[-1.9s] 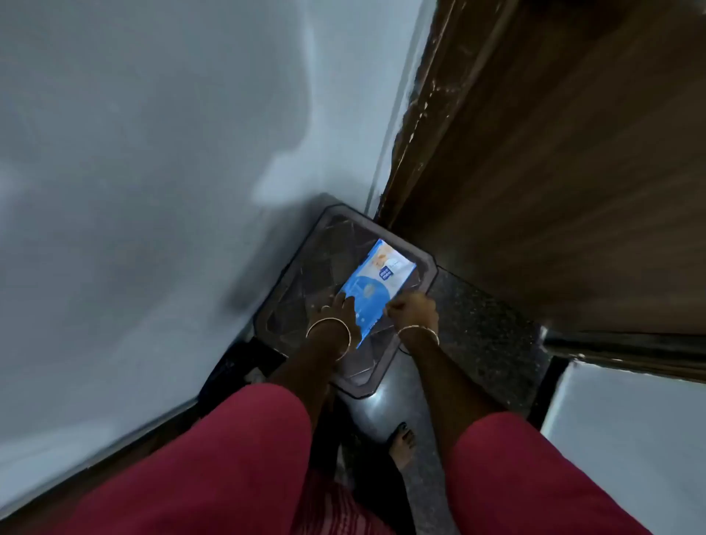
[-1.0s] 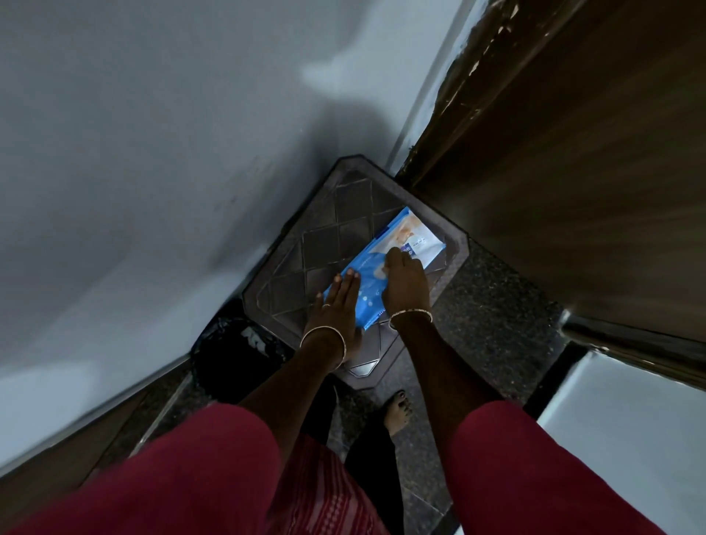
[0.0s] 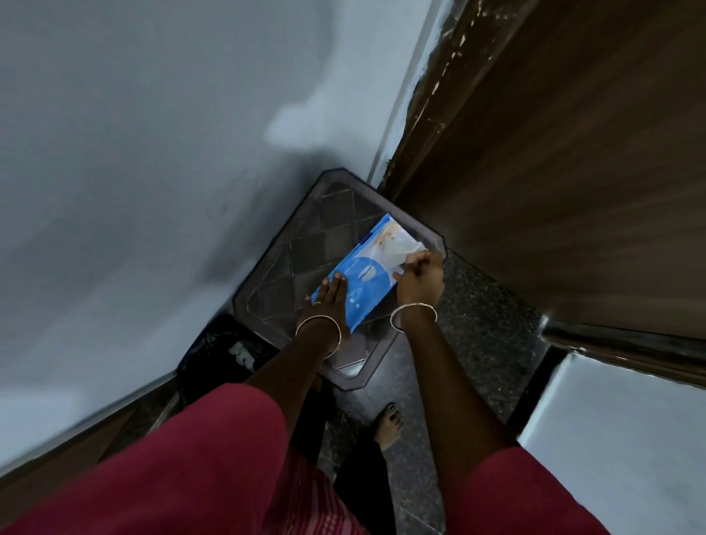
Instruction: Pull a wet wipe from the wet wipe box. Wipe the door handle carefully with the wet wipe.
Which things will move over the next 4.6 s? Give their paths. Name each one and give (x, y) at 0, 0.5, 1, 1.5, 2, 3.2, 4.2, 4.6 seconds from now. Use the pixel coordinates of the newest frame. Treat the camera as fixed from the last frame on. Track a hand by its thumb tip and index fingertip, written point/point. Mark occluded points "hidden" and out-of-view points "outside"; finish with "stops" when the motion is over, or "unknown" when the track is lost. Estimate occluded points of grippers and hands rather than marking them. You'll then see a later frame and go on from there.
white wet wipe: (402, 253) (422, 256) (680, 241) outside outside outside outside outside
left hand: (348, 329)/(340, 275) (404, 239)/(406, 238) (673, 189)/(658, 201) outside outside outside outside outside
right hand: (407, 269)/(412, 263) (441, 261)/(446, 239) outside outside outside outside outside outside

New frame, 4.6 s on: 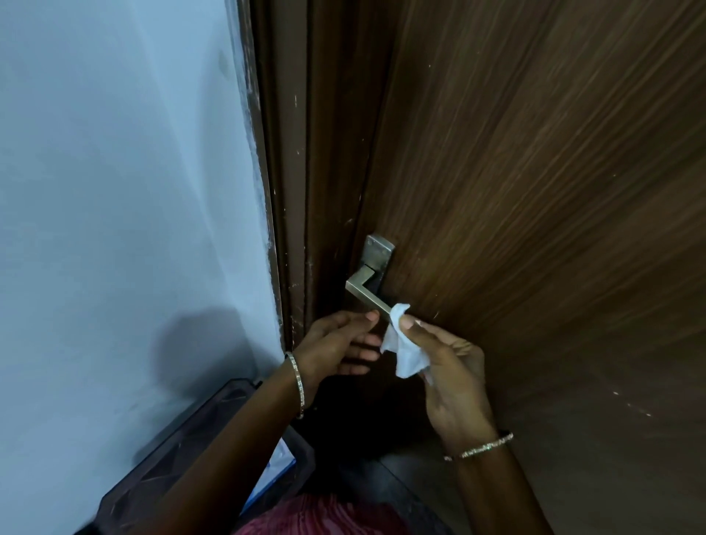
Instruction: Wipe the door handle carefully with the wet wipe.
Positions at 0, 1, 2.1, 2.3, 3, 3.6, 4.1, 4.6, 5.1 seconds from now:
white wet wipe: (405, 343) (370, 266) (350, 295) (358, 270) (350, 270) (367, 240) (365, 252) (364, 229) (365, 227)
left hand: (376, 314)/(378, 324) (370, 279)/(369, 272) (349, 273)/(350, 275) (357, 264)/(359, 261) (355, 266)/(357, 260) (375, 263)/(374, 231) (360, 245)/(365, 238) (367, 244)/(365, 221) (359, 222)/(358, 209)
right hand: (403, 325)/(403, 318) (401, 340)/(401, 312) (414, 341)/(409, 318) (415, 342)/(410, 317) stops

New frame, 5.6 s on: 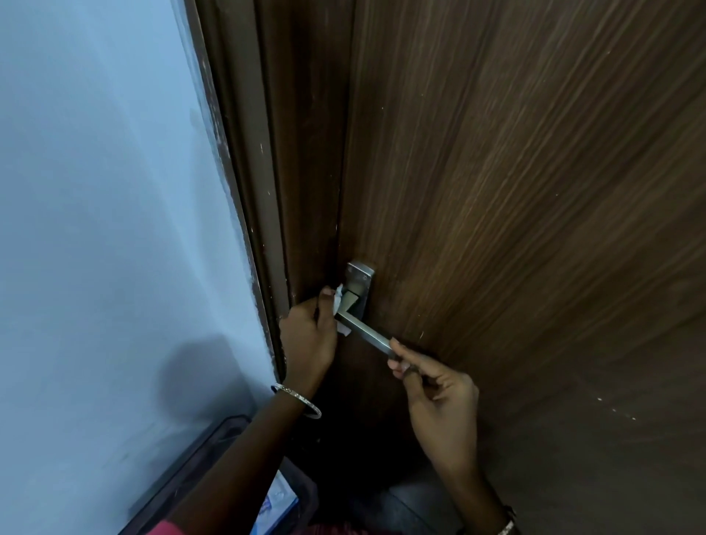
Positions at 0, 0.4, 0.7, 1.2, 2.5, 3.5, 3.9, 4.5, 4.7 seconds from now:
white wet wipe: (339, 307) (344, 306) (344, 295) (345, 323) (395, 344) (346, 323) (365, 337) (390, 363) (375, 355)
left hand: (326, 289)/(339, 316) (336, 290)/(343, 310) (341, 287)/(347, 285) (342, 301)/(343, 296) (326, 341)/(322, 308) (318, 342)/(322, 315) (320, 347)/(325, 323) (323, 346)/(321, 316) (322, 343)/(320, 309)
right hand: (407, 369)/(395, 341) (407, 365)/(395, 340) (409, 364)/(396, 340) (408, 364)/(396, 340) (390, 351)/(399, 321) (362, 349)/(356, 313) (390, 379)/(374, 329) (395, 362)/(379, 352) (373, 359)/(357, 348)

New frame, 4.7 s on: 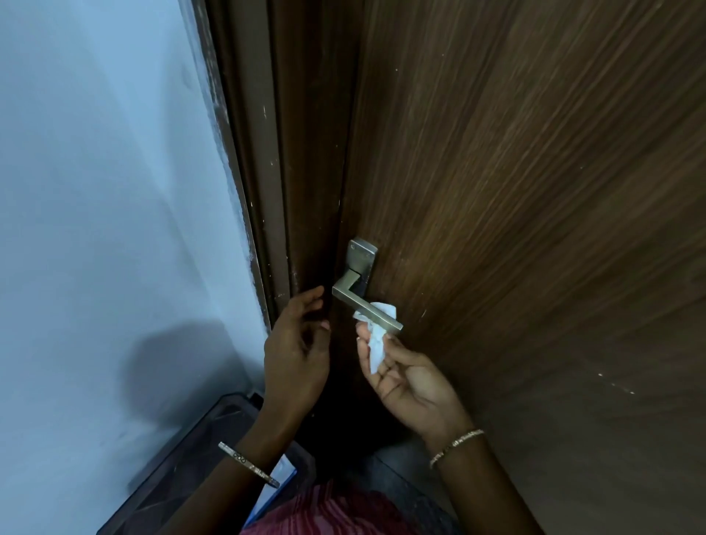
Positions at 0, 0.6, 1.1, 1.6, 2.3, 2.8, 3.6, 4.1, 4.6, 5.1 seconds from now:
white wet wipe: (377, 333) (368, 313) (357, 280) (368, 247) (365, 249) (367, 261) (353, 242) (347, 264) (359, 275) (359, 229)
left hand: (324, 322)/(321, 288) (318, 326)/(331, 282) (305, 326)/(330, 279) (309, 321)/(335, 280) (313, 316)/(337, 280) (355, 294)/(345, 251) (345, 241)/(346, 231) (340, 255)/(335, 246) (361, 274)/(354, 270) (350, 240)/(351, 226)
right hand: (375, 338)/(359, 326) (362, 296)/(356, 300) (352, 278)/(357, 274) (377, 267)/(375, 244) (367, 271)/(368, 247) (369, 274)/(368, 255) (397, 323)/(390, 310) (392, 321)/(384, 311) (387, 320)/(380, 312) (388, 319)/(379, 316)

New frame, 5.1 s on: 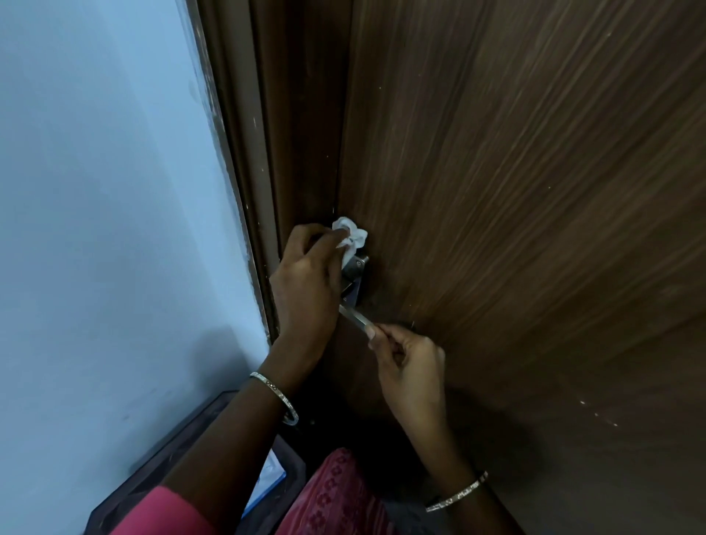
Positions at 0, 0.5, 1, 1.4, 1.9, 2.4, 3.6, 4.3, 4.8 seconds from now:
white wet wipe: (350, 237) (340, 275) (328, 283) (329, 279) (354, 300) (326, 289) (356, 285) (351, 294) (335, 285)
left hand: (341, 247)/(342, 234) (324, 275)/(335, 261) (327, 305)/(335, 298) (327, 302)/(331, 292) (344, 314)/(347, 301) (330, 303)/(334, 297) (328, 321)/(334, 306) (306, 331)/(328, 288) (301, 322)/(322, 285)
right hand: (373, 327)/(366, 324) (374, 326)/(365, 324) (375, 327)/(368, 321) (374, 328)/(369, 321) (376, 328)/(369, 320) (376, 327)/(368, 323) (362, 291)/(367, 271) (361, 291)/(353, 290) (340, 289)/(341, 287)

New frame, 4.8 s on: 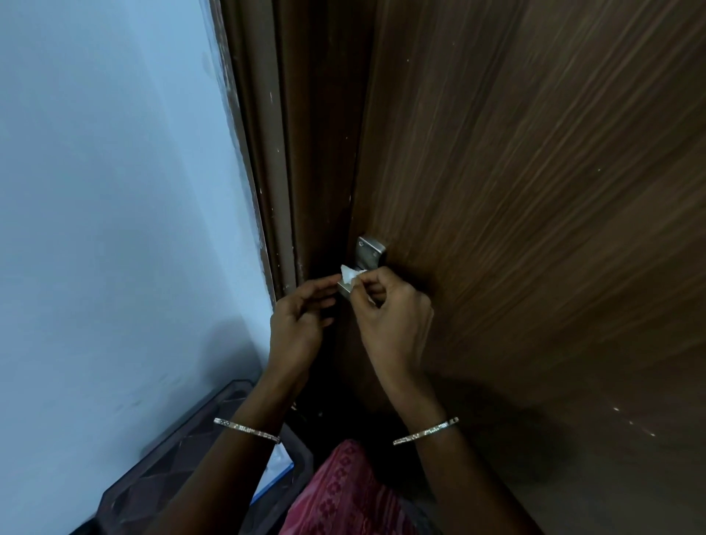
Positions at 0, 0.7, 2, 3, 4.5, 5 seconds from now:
white wet wipe: (351, 276) (345, 270) (422, 317) (384, 325) (382, 324) (395, 337)
left hand: (314, 313)/(336, 275) (335, 282)/(343, 268) (335, 312)/(340, 294) (315, 319)/(336, 279) (316, 306)/(330, 284) (322, 319)/(331, 298)
right hand: (356, 280)/(357, 278) (394, 313)/(383, 295) (432, 324)/(427, 304) (395, 339)/(382, 313) (380, 331)/(357, 317) (408, 354)/(403, 329)

